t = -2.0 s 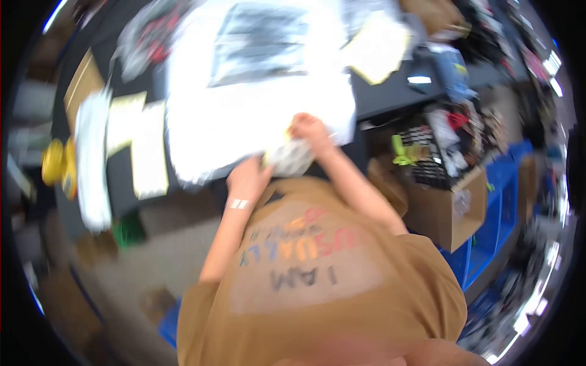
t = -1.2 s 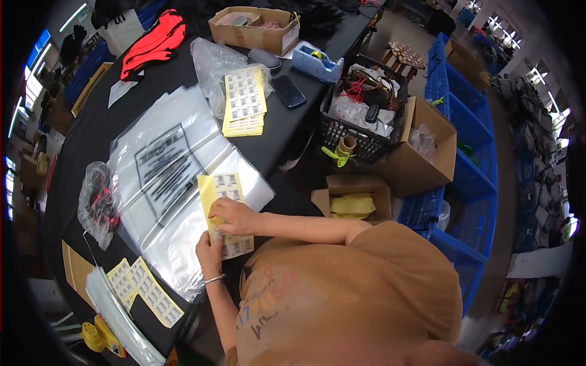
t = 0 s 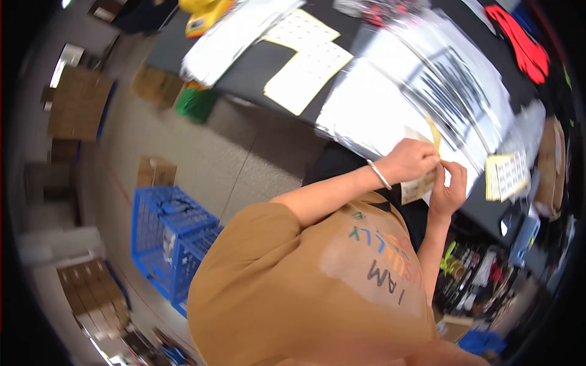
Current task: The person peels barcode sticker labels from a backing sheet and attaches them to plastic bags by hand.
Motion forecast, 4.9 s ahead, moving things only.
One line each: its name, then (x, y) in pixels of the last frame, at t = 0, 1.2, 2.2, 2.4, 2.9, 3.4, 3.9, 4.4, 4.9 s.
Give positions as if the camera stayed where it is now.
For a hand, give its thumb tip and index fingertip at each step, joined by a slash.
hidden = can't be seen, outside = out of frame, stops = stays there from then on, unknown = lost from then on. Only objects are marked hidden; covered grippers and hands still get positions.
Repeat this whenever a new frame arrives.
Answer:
yellow barcode sticker sheet: (421, 169) (415, 184) (406, 188) (402, 188) (428, 185) (414, 184) (421, 206) stops
small white barcode label: hidden hidden hidden hidden (452, 177) (435, 193) (457, 160) stops
left hand: (435, 161)/(432, 161) (427, 158)/(420, 165) (419, 167)/(403, 168) (421, 168)/(404, 169) (424, 162)/(407, 165) (424, 152)/(410, 153) (412, 186)/(409, 182) stops
right hand: (441, 165)/(446, 163) (430, 170)/(436, 167) (423, 182)/(430, 180) (418, 179)/(424, 181) (451, 173)/(454, 170) (435, 187)/(437, 188) (465, 161)/(466, 163) (463, 163)/(464, 167) (466, 162)/(471, 169)

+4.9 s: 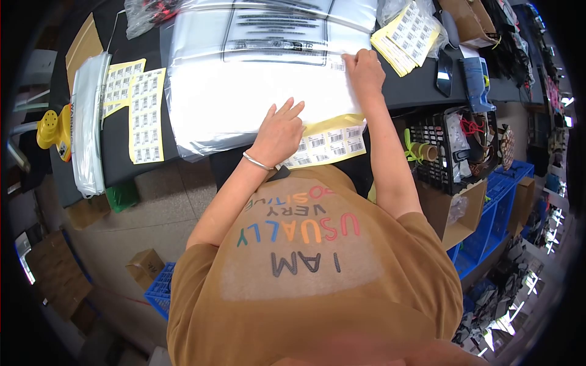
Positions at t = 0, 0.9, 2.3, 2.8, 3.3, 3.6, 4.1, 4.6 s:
yellow barcode sticker sheet: (326, 142) (329, 154) (325, 143) (321, 128) (309, 111) (312, 111) (276, 88) (286, 84)
clear plastic bag with printed warning: (273, 62) (273, 62) (271, 57) outside outside outside hidden hidden
left hand: (301, 130)/(297, 129) (306, 163)/(297, 164) (298, 137)/(291, 136) (295, 133)/(288, 135) (277, 109)/(272, 113) (289, 113)/(284, 108) (278, 114)/(281, 108) (280, 124)/(272, 125)
right hand: (347, 59)/(359, 62) (347, 53)/(356, 53) (300, 94)/(305, 100) outside (319, 38)/(324, 14) (311, 95)/(315, 95) (295, 105)/(294, 95) (282, 118)/(281, 114)

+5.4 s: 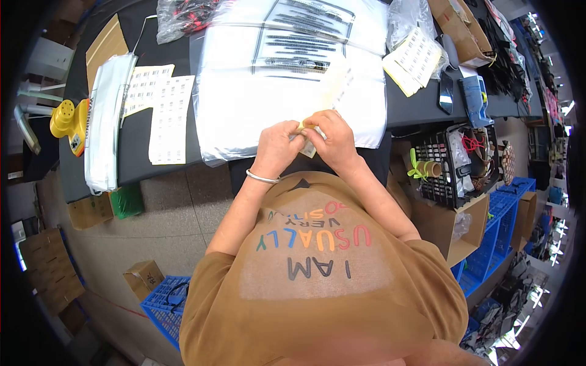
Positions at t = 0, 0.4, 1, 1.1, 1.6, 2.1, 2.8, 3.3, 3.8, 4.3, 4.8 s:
yellow barcode sticker sheet: (325, 101) (327, 100) (316, 104) (316, 104) (322, 105) (311, 116) (318, 142) (319, 142) (322, 154) (327, 161) (331, 143)
small white barcode label: hidden hidden hidden hidden (315, 134) (329, 139) (355, 82) stops
left hand: (302, 135)/(298, 132) (302, 137)/(299, 132) (302, 134)/(301, 131) (303, 134)/(303, 131) (306, 135)/(308, 127) (288, 122)/(283, 129) (285, 139)/(279, 140) (284, 138)/(279, 140) (302, 170)/(298, 169) (305, 178)/(300, 176) (313, 155)/(308, 153)
right hand: (310, 130)/(312, 128) (310, 132)/(312, 130) (311, 130)/(312, 124) (311, 130)/(312, 126) (313, 131)/(317, 129) (325, 136)/(326, 134) (360, 84)/(362, 80) (351, 84)/(361, 80) (326, 114)/(328, 104) (315, 120)/(319, 116) (317, 97)/(323, 107)

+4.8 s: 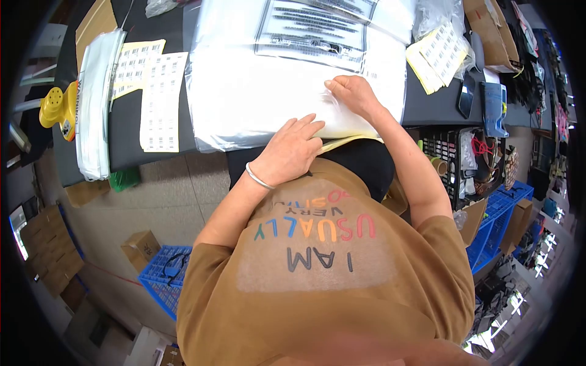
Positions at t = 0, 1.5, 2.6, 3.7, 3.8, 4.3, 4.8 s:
yellow barcode sticker sheet: (341, 142) (300, 118) (291, 165) (295, 140) (298, 145) (291, 145) (287, 152)
clear plastic bag with printed warning: (304, 64) (330, 3) hidden hidden hidden hidden hidden
small white barcode label: hidden hidden hidden (371, 101) (384, 74) (371, 72) (371, 70)
left hand: (319, 153)/(314, 150) (302, 107)/(292, 75) (307, 122)/(299, 139) (303, 113)/(290, 119) (322, 122)/(314, 122) (320, 130)/(310, 130) unknown
right hand: (329, 84)/(335, 95) (333, 113)/(326, 111) (321, 138)/(325, 137) (377, 101)/(379, 97) (388, 76)/(391, 77) (375, 72)/(380, 73) (365, 71)/(378, 70)

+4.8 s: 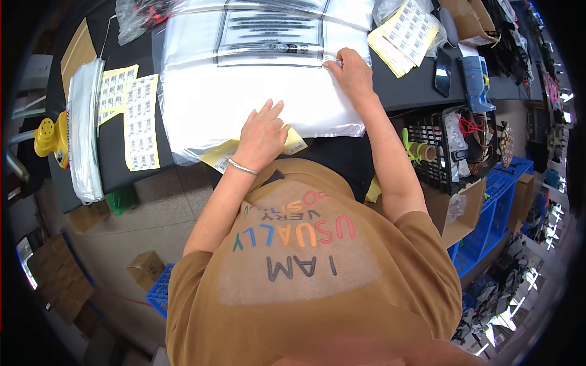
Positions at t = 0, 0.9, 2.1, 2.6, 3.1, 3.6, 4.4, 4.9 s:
yellow barcode sticker sheet: (257, 156) (249, 169) (267, 122) (266, 134) (258, 155) (255, 161) (271, 136) (271, 138)
clear plastic bag with printed warning: (269, 67) (265, 68) outside hidden hidden hidden hidden hidden
small white barcode label: hidden hidden hidden hidden hidden (289, 132) (333, 61) (330, 63)
right hand: (327, 65)/(341, 62) (303, 100)/(307, 99) (292, 105)/(290, 105) (302, 110)/(305, 102) (286, 120)/(289, 118) (287, 137)/(291, 132) (342, 62)/(344, 61) (333, 66)/(338, 64)

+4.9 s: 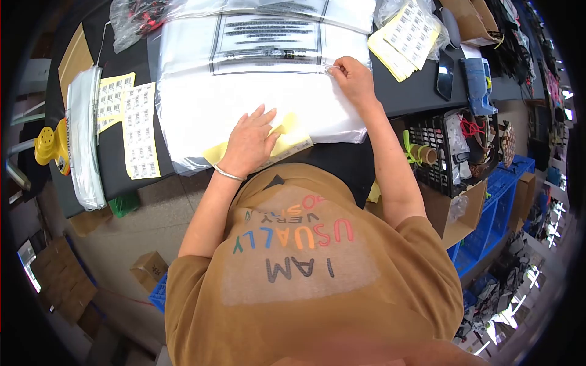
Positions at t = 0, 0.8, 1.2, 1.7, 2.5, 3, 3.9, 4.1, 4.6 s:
yellow barcode sticker sheet: (270, 146) (258, 174) (258, 171) (251, 157) (284, 126) (284, 143) (280, 133) (274, 127) (268, 142)
clear plastic bag with printed warning: (266, 75) (260, 78) (262, 77) outside hidden hidden hidden hidden hidden
left hand: (277, 135)/(271, 130) (281, 176)/(271, 177) (283, 171)/(277, 167) (269, 156)/(261, 150) (272, 135)/(276, 124) (280, 138)/(283, 131) (268, 138)/(271, 125) (261, 133)/(262, 96) (259, 142)/(271, 116)
right hand: (332, 71)/(338, 69) (291, 123)/(295, 111) (294, 105)/(299, 106) outside (324, 101)/(332, 87) (291, 133)/(293, 130) (320, 114)/(334, 78) (327, 105)/(327, 82) (323, 116)/(322, 102)

